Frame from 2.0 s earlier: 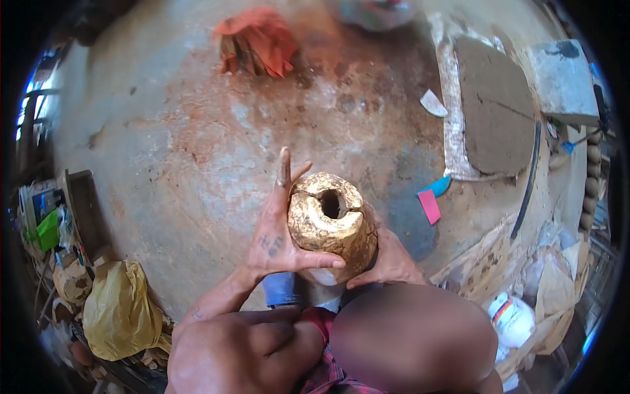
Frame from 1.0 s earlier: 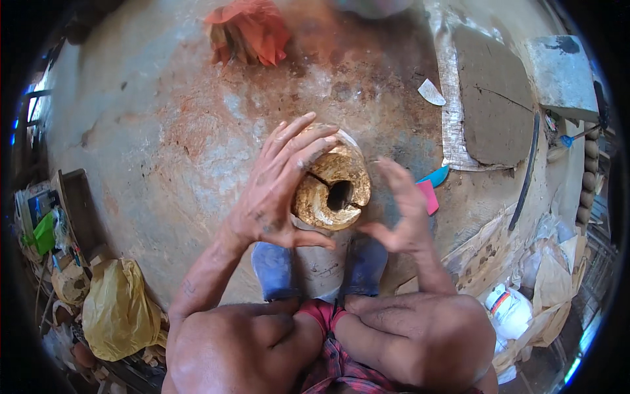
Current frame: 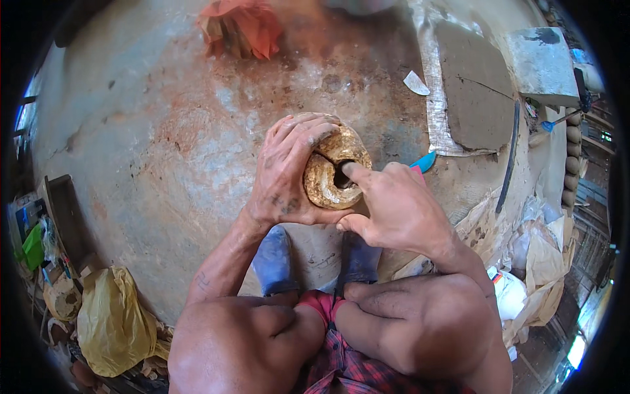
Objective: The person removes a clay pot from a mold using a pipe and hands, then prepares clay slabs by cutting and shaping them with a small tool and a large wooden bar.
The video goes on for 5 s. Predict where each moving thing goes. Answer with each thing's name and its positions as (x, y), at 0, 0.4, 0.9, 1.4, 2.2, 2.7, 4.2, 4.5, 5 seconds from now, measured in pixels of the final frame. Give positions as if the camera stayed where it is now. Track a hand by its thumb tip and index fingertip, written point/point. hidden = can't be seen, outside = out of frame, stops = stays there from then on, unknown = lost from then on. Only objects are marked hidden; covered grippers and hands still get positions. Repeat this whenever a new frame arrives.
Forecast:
plaster mold half, golden brown: (345, 144) (388, 145) (422, 146) (441, 145) (422, 161) (392, 121) (394, 182) (407, 227) (407, 227)
plaster mold half, golden brown: (323, 185) (323, 183) (319, 183) (323, 183) (334, 189) (329, 184) (335, 191) (330, 190) (330, 190)
white plastic pipe: hidden hidden hidden outside outside outside (400, 12) (415, 5) (350, 38)
left hand: (348, 201)/(338, 128) (345, 201)/(333, 129) (343, 204)/(329, 126) (338, 215)/(331, 153) (326, 211)/(311, 172) (321, 209)/(314, 180) (322, 213)/(317, 177) (338, 188)/(331, 147) unknown
right hand: (354, 218)/(356, 187) (319, 228)/(347, 193) (308, 229)/(338, 200) (364, 189)/(378, 167) (411, 68)/(417, 61) outside (405, 42)/(407, 51) (418, 52)/(411, 57) (369, 125)/(378, 100)

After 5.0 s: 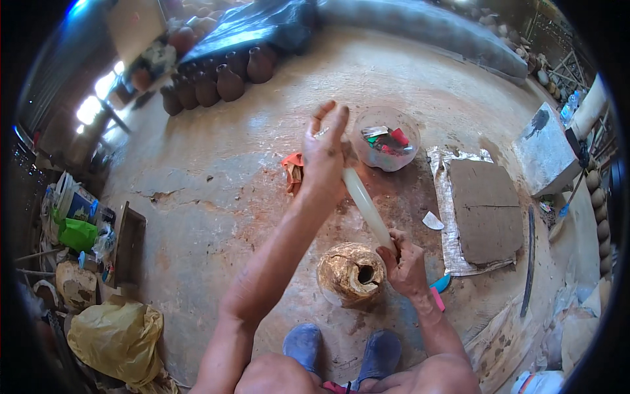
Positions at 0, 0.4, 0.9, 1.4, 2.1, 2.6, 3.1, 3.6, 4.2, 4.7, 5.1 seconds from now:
plaster mold half, golden brown: (351, 257) (351, 257) (351, 257) (359, 252) (340, 257) (341, 260) (335, 266) (340, 264) (339, 265) stops
white plastic pipe: (360, 197) (381, 205) (433, 271) (385, 266) (370, 271) (373, 277) (363, 275) (375, 271) (370, 271) (367, 277) (372, 276)
left hand: (344, 108)/(336, 106) (392, 175)/(415, 187) (363, 315)/(368, 234) (367, 299)/(365, 249) (368, 294)/(368, 250) stops
right hand: (379, 246)/(386, 232) (385, 261)/(412, 235) (414, 325)/(435, 286) (385, 296)/(395, 273) (374, 289)/(374, 284) (385, 265)/(384, 274) (374, 269)/(375, 271) (385, 248)/(382, 261) (377, 238)/(373, 259) (381, 247)/(380, 265) (386, 252)/(383, 260)

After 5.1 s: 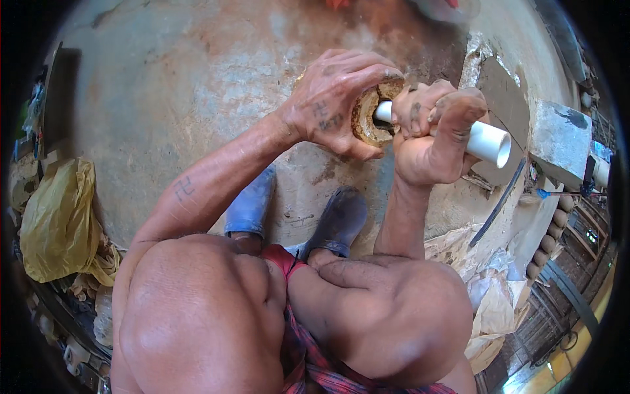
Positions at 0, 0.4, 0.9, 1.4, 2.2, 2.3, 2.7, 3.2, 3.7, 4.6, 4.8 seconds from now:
plaster mold half, golden brown: (388, 90) (388, 91) (387, 90) (385, 86) (387, 89) (384, 88) (389, 91) (388, 86) (381, 87) (374, 89) (369, 91)
plaster mold half, golden brown: (364, 119) (363, 120) (361, 118) (361, 118) (364, 119) (362, 119) (363, 120) (364, 118) (356, 116) (355, 113) (351, 111)
white plastic pipe: (443, 130) (441, 150) (447, 144) (449, 132) (443, 130) (434, 126) (441, 132) (440, 131) (435, 145) (577, 102) (517, 19)
left hand: (375, 146)/(398, 76) (372, 140)/(399, 76) (373, 143)/(397, 77) (374, 145)/(399, 76) (374, 143)/(399, 75) (372, 145)/(396, 76) (375, 145)/(397, 76) (375, 144)/(399, 73) (368, 143)/(394, 74) (368, 158)/(383, 58) (359, 125)/(357, 71)
right hand: (469, 103)/(443, 110) (453, 110)/(432, 121) (470, 100)/(450, 112) (468, 101)/(445, 113) (436, 97)/(424, 115) (426, 86)/(413, 114) (446, 87)/(428, 108) (449, 82)/(434, 109) (443, 97)/(430, 130) (595, 109)/(585, 102) (537, 23)/(537, 31)

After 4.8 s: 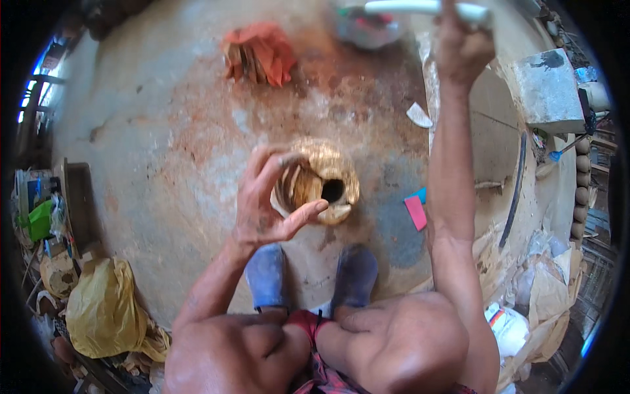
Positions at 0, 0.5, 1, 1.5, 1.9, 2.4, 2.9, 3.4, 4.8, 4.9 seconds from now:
plaster mold half, golden brown: (330, 164) (330, 164) (333, 158) (331, 160) (332, 157) (339, 160) (329, 162) (328, 160) (378, 104) (371, 102)
plaster mold half, golden brown: (310, 193) (310, 193) (314, 192) (311, 196) (314, 198) (313, 201) (307, 199) (304, 199) (296, 215) (292, 216)
white plastic pipe: (428, 8) (385, 22) stops
left hand: (323, 204)/(302, 159) (311, 175)/(306, 150) (328, 179)/(312, 155) (325, 175)/(317, 148) (330, 173)/(322, 142) (325, 157)/(326, 140) (300, 178)/(315, 141) (310, 160)/(320, 127) (270, 163)/(281, 143) (268, 178)/(282, 153)
right hand: outside/(459, 3) (396, 41)/(422, 33) (328, 196)/(359, 166) (335, 201)/(361, 164) (332, 201)/(374, 160) (349, 212)/(366, 154) (357, 196)/(363, 158) (359, 203)/(358, 154) (410, 86)/(416, 84) (407, 81)/(412, 76)

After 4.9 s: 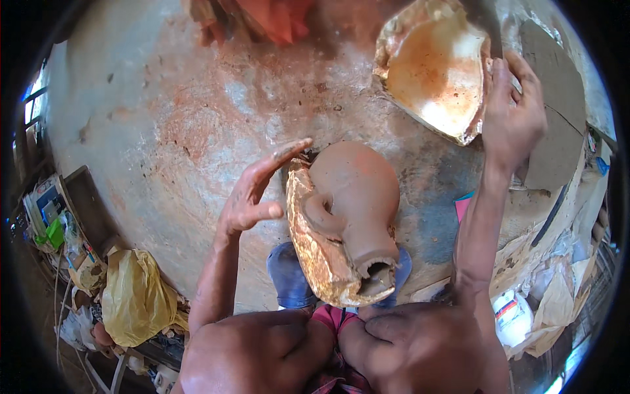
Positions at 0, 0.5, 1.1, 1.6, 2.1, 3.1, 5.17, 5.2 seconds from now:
plaster mold half, golden brown: (317, 248) (315, 258) (334, 247) (340, 245) (339, 246) (326, 262) (324, 289) (324, 289)
clay pot with handle: (356, 205) (359, 221) (361, 216) (373, 215) (373, 215) (361, 212) (353, 216) (353, 215)
left hand: (280, 206)/(300, 142) (295, 250)/(302, 158) (307, 252)/(307, 161) (310, 249)/(307, 163) (310, 249)/(306, 167) (307, 274)/(297, 186) (331, 249)/(365, 200) (331, 248)/(363, 200)
right hand: (496, 63)/(501, 53) (331, 182)/(329, 169) (330, 182)/(321, 158) (333, 182)/(321, 161) (335, 185)/(322, 162) (322, 183)/(323, 157) (349, 259)/(388, 213) (349, 258)/(387, 214)

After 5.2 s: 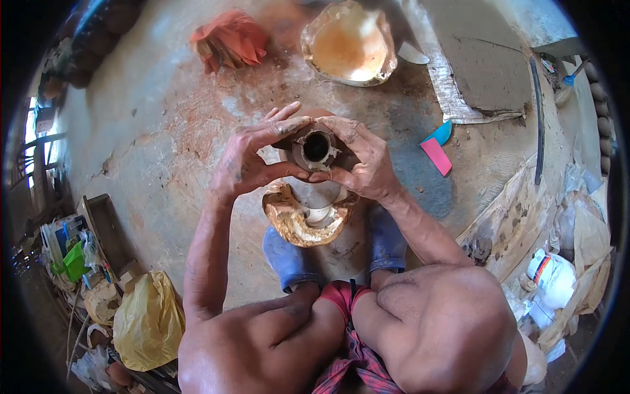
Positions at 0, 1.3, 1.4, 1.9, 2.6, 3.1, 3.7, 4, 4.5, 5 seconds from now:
plaster mold half, golden brown: (304, 217) (304, 217) (304, 217) (304, 217) (304, 217) (316, 223) (285, 228) (226, 218) (231, 218) (215, 203)
left hand: (301, 175)/(307, 121) (309, 176)/(311, 114) (310, 175)/(313, 114) (313, 175)/(317, 115) (278, 179)/(258, 122) (332, 253)/(290, 191) (281, 263)/(249, 215) (174, 219)/(188, 185) (178, 198)/(190, 190) (202, 191)/(192, 177)
right hand: (316, 178)/(324, 121) (338, 158)/(341, 146) (359, 150)/(364, 141) (326, 179)/(321, 155) (437, 161)/(438, 162) (449, 218)/(452, 204) (352, 221)/(339, 200) (295, 243)/(292, 218) (344, 237)/(349, 228) (398, 119)/(400, 123)

